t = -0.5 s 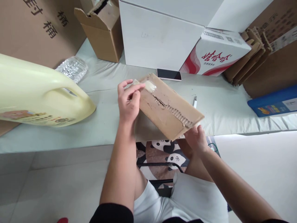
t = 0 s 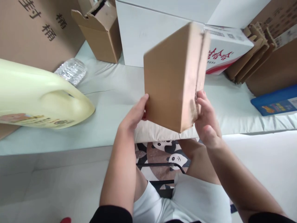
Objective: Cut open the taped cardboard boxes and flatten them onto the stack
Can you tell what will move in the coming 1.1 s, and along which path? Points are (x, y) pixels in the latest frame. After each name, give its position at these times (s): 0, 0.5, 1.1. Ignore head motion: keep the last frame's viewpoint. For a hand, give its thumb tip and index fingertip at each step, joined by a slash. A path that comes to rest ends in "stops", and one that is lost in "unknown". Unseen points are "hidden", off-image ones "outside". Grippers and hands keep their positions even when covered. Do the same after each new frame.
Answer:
small taped cardboard box: (174, 79) (174, 100) (175, 101)
white utility knife: (196, 101) (196, 101) (196, 108)
left hand: (147, 92)/(154, 105) (165, 95)/(162, 85) (162, 95)/(167, 88)
right hand: (203, 130)/(194, 100) (188, 120)/(184, 119) (191, 115)/(191, 112)

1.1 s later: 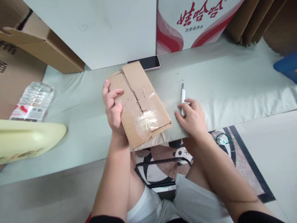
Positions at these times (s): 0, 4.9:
small taped cardboard box: (139, 105) (153, 106)
left hand: (116, 104)/(122, 92) (131, 106)/(135, 94)

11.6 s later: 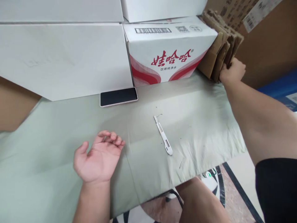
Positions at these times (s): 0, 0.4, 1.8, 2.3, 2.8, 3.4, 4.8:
stack of flattened cardboard: (222, 46) (219, 47) (256, 50) (221, 38) (224, 36) (222, 36) (205, 56)
taped cardboard box with notched flaps: (15, 104) (15, 104) (15, 104) (15, 104) (15, 104) (15, 104) outside
left hand: (86, 139)/(102, 138) (77, 143)/(96, 141) (47, 161)/(78, 151) (40, 160)/(74, 149) (43, 160)/(75, 151) (47, 158)/(79, 152) unknown
right hand: (224, 65)/(224, 65) (206, 77)/(225, 63) (236, 84)/(242, 80) (210, 68)/(215, 62) (200, 76)/(213, 66) (202, 79)/(214, 66) outside

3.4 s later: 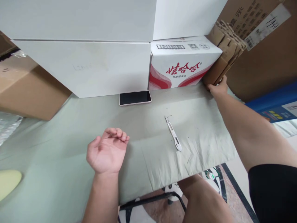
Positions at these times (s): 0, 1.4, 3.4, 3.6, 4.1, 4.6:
stack of flattened cardboard: (226, 53) (215, 70) stops
taped cardboard box with notched flaps: (30, 87) (15, 93) (127, 182) (121, 207) (126, 221) outside
left hand: (99, 135)/(113, 137) outside outside (37, 201)/(66, 158) (18, 200)/(72, 187) (42, 191)/(59, 204)
right hand: (207, 86)/(218, 76) (13, 120)/outside outside outside outside unknown

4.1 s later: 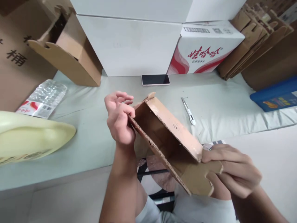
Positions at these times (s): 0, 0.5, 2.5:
taped cardboard box with notched flaps: (169, 142) (166, 153) (161, 83)
left hand: (119, 112)/(134, 120) (126, 113)/(130, 126) (146, 100)/(153, 99)
right hand: (218, 164)/(212, 175) (228, 204)/(216, 189) (194, 133)/(198, 102)

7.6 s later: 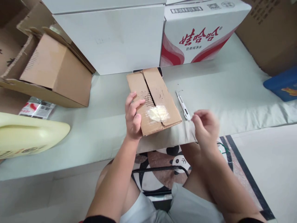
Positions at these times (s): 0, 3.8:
white utility knife: (183, 106) (215, 86)
taped cardboard box with notched flaps: (153, 101) (164, 101)
left hand: (138, 117)/(144, 103) (148, 121)/(154, 106)
right hand: (192, 118)/(192, 118) (197, 106)/(195, 97)

